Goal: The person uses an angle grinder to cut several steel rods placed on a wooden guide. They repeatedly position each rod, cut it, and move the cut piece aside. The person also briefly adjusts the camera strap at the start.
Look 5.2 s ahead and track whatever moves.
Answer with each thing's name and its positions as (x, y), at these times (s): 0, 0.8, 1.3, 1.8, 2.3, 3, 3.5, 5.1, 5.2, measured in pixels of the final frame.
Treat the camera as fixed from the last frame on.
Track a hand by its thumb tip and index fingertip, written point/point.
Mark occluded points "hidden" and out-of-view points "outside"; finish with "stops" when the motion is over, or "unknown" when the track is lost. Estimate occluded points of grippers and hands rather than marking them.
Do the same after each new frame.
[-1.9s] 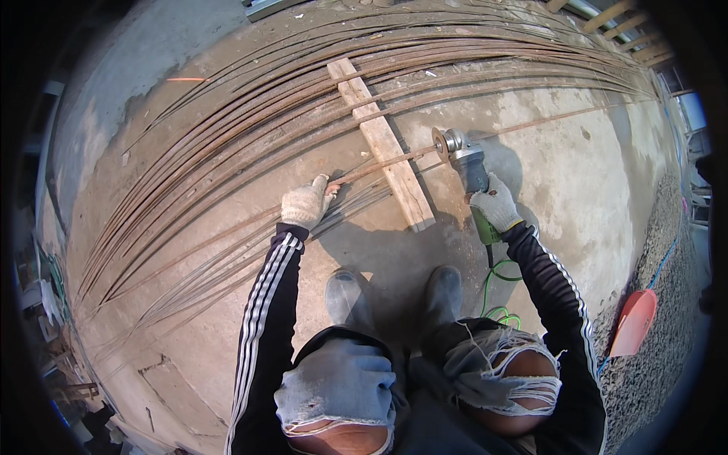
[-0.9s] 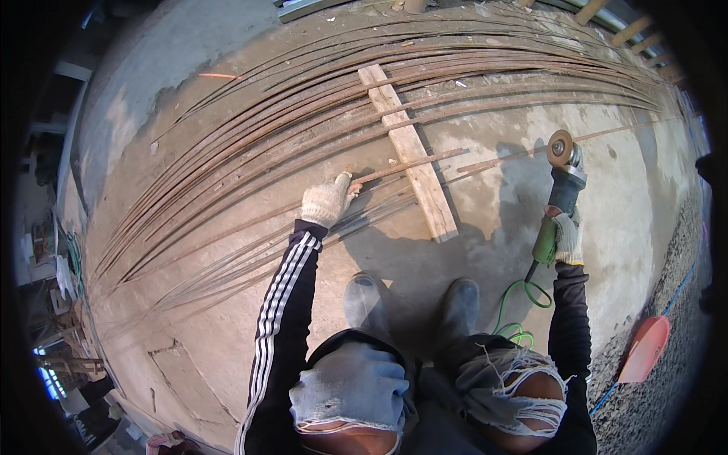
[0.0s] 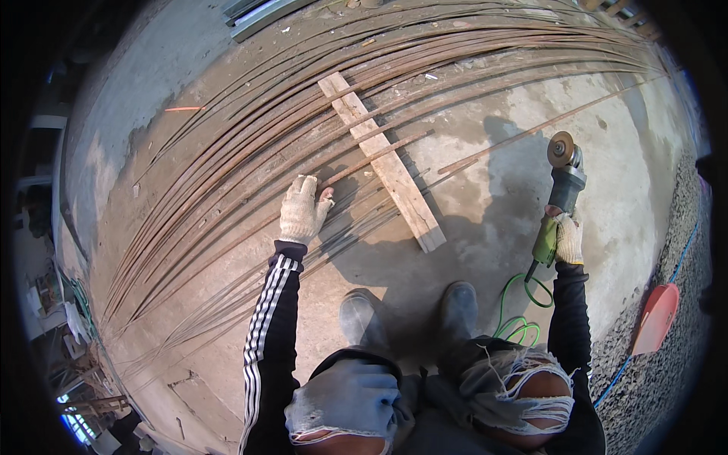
green angle grinder: (562, 196) (553, 189) (568, 181) (567, 193) (575, 220) (573, 230) stops
rusty steel rod: (323, 187) (343, 213) (312, 254) (309, 257) (339, 227) (332, 207) (320, 214) (316, 189) (315, 192)
left hand: (330, 192)/(315, 184) (351, 222)/(337, 211) (369, 240)/(355, 230) (364, 240)/(347, 231) (344, 235)/(330, 226) (325, 203)/(315, 186) (315, 193)/(310, 177) (313, 196)/(310, 187) (314, 187)/(308, 177)
right hand: (552, 212)/(552, 210) (547, 205)/(546, 206) (537, 182)/(531, 184) (550, 186)/(543, 192) (570, 236)/(567, 234) (567, 248)/(567, 241) (564, 246)/(563, 241) (567, 247)/(567, 242) (571, 248)/(568, 246)

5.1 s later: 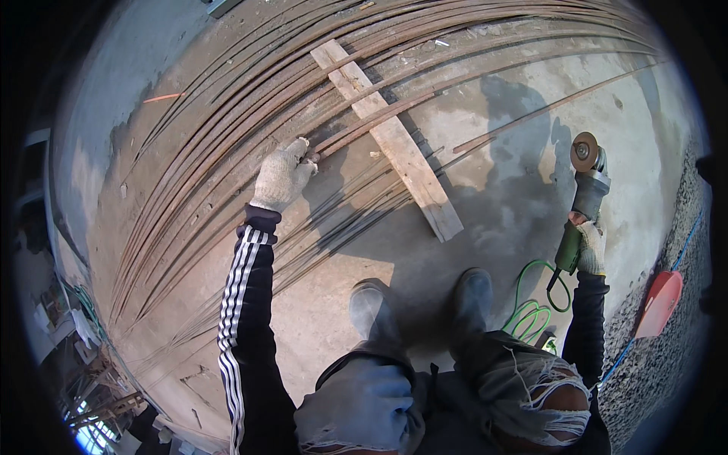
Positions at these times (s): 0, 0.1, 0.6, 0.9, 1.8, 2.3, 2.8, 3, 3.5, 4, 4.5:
green angle grinder: (585, 201) (584, 199) (591, 187) (593, 180) (560, 160) (553, 196) (575, 186) stops
rusty steel rod: (313, 157) (312, 160) (310, 157) (340, 190) (313, 149) (313, 149) (313, 149) (313, 149) (269, 190) (244, 191) (194, 171)
left hand: (310, 164)/(307, 154) (310, 155)/(304, 144) (327, 164)/(317, 148) (341, 196)/(335, 174) (526, 233)/(514, 215) (514, 270)/(501, 229) (425, 255)/(423, 232) (378, 236)/(375, 213) (267, 178)/(273, 182) (238, 186)/(246, 183) (190, 167)/(193, 167)
right hand: (581, 219)/(580, 213) (585, 220)/(582, 218) (590, 203)/(583, 198) (575, 194)/(568, 185) (540, 167)/(529, 165) (533, 195)/(539, 190) (574, 186)/(567, 184) (574, 184)/(570, 181) (581, 172)/(585, 171) (427, 158)/(419, 119) (296, 68)/(275, 56)

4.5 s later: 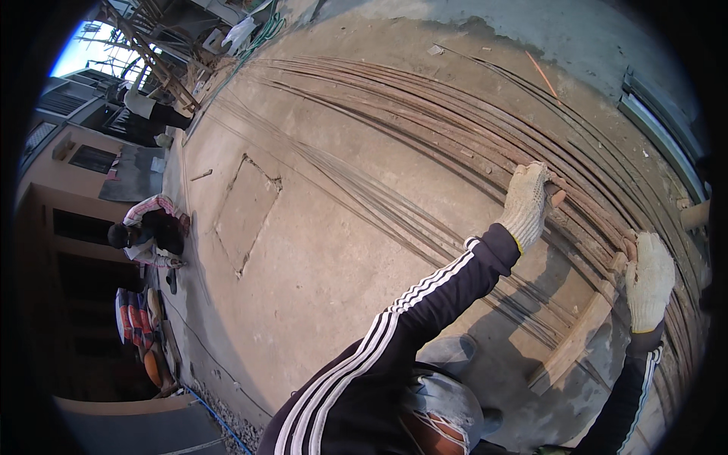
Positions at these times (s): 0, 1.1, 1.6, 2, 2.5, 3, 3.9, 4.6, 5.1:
rusty steel rod: (540, 173) (563, 227) (499, 179) (499, 179) (499, 179) (499, 179) (572, 230) (571, 236) (575, 240)
rusty steel rod: (569, 256) (569, 256) (540, 240) (534, 249) (520, 265) (517, 268) (556, 298) stops
left hand: (542, 167)/(541, 168) (522, 200)/(511, 196) (495, 187)/(495, 194) (476, 187)/(482, 195) (449, 188)/(447, 201) (452, 189)/(451, 202) (569, 260)/(582, 250) (572, 259)/(584, 247) (576, 270)/(582, 257)
right hand: (635, 254)/(641, 235) (578, 289)/(591, 273) (587, 298)/(596, 285) (574, 307)/(584, 285) (549, 308)/(557, 293) (542, 312)/(551, 294) (562, 422)/(573, 423) (549, 412)/(560, 410) (549, 400)/(556, 398)

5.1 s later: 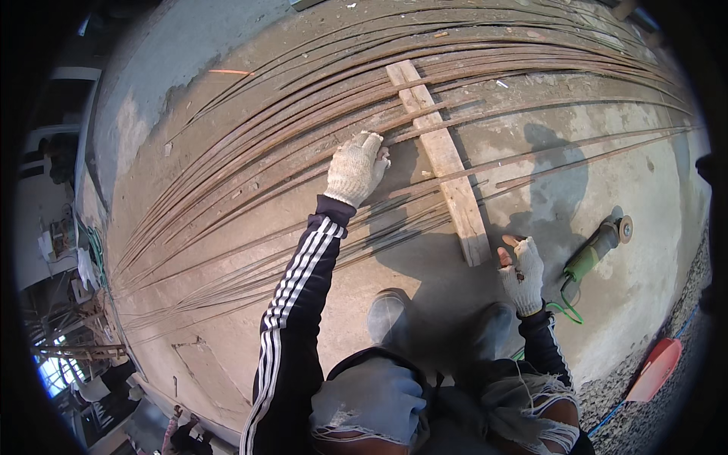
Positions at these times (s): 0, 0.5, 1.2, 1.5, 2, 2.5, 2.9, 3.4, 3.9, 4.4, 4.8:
green angle grinder: (597, 246) (597, 246) (597, 246) (599, 243) (563, 233) (561, 257) (566, 247) (587, 232) stops
rusty steel rod: (358, 139) (351, 120) hidden hidden hidden hidden hidden hidden hidden hidden hidden
rusty steel rod: (404, 191) (404, 191) (404, 191) (423, 178) (413, 179) stops
left hand: (385, 155)/(377, 142) (376, 159)/(368, 143) (355, 181)/(344, 150) (416, 224)/(417, 193) (553, 253)/(543, 231) (552, 253)/(554, 249) (559, 237)/(562, 235) (530, 286)/(544, 244) (531, 299)/(546, 251) (517, 290)/(537, 250) (538, 291)/(534, 252)
right hand: (505, 253)/(509, 244) (502, 253)/(505, 243) (591, 256)/(598, 263) (584, 238)/(585, 247) (532, 260)/(563, 241) (541, 278)/(538, 254) (550, 263)/(541, 247) (574, 225)/(565, 226) (568, 234)/(555, 236) (557, 237)/(555, 233) (560, 238)/(557, 233)

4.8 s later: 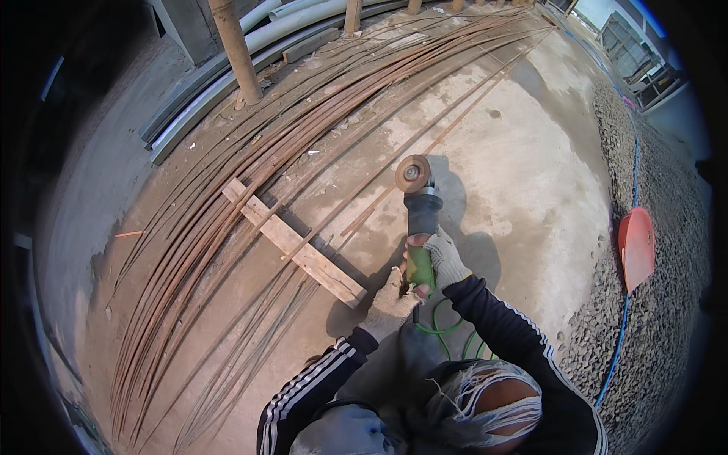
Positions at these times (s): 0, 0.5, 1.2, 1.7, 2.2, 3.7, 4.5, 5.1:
green angle grinder: (421, 222) (417, 220) (377, 220) (374, 219) (374, 219) (376, 216) (377, 216) (380, 220)
left hand: (423, 291)/(406, 264) (363, 289)/(347, 266) (267, 291)/(258, 294) (268, 295)/(260, 293) (267, 293)/(258, 291) (270, 291)/(261, 293) stops
right hand: (414, 238)/(414, 236) (410, 236)/(419, 225) (377, 238)/(383, 224) (374, 239)/(381, 225) (374, 238)/(382, 225) (379, 232)/(386, 219) (380, 234)/(383, 220) (384, 238)/(391, 222)

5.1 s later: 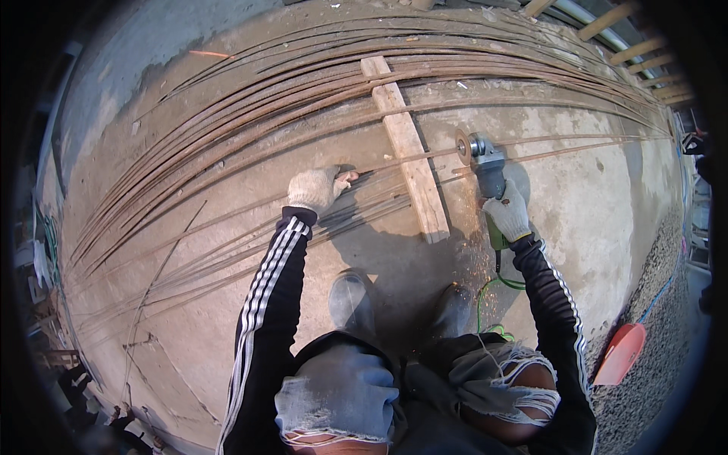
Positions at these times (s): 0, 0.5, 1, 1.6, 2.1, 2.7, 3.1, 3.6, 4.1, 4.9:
rusty steel rod: (369, 171) (368, 169) (367, 170) (367, 173) (368, 170) (369, 169) (368, 168) (368, 169) (368, 169) (384, 163)
left hand: (354, 179)/(338, 175) (350, 181)/(337, 176) (352, 179)/(340, 174) (356, 182)/(341, 177) (352, 180)/(338, 176) (350, 180)/(339, 174) (351, 179)/(338, 174) (352, 179)/(340, 173) (353, 178)/(339, 175) (370, 175)/(355, 167)
right hand: (485, 199)/(497, 190) (481, 203)/(496, 195) (482, 198)/(493, 191) (489, 194)/(494, 185) (490, 190)/(495, 179) (489, 200)/(498, 189) (484, 195)/(493, 186) (488, 184)/(494, 175) (491, 195)/(497, 187) (484, 201)/(499, 194)

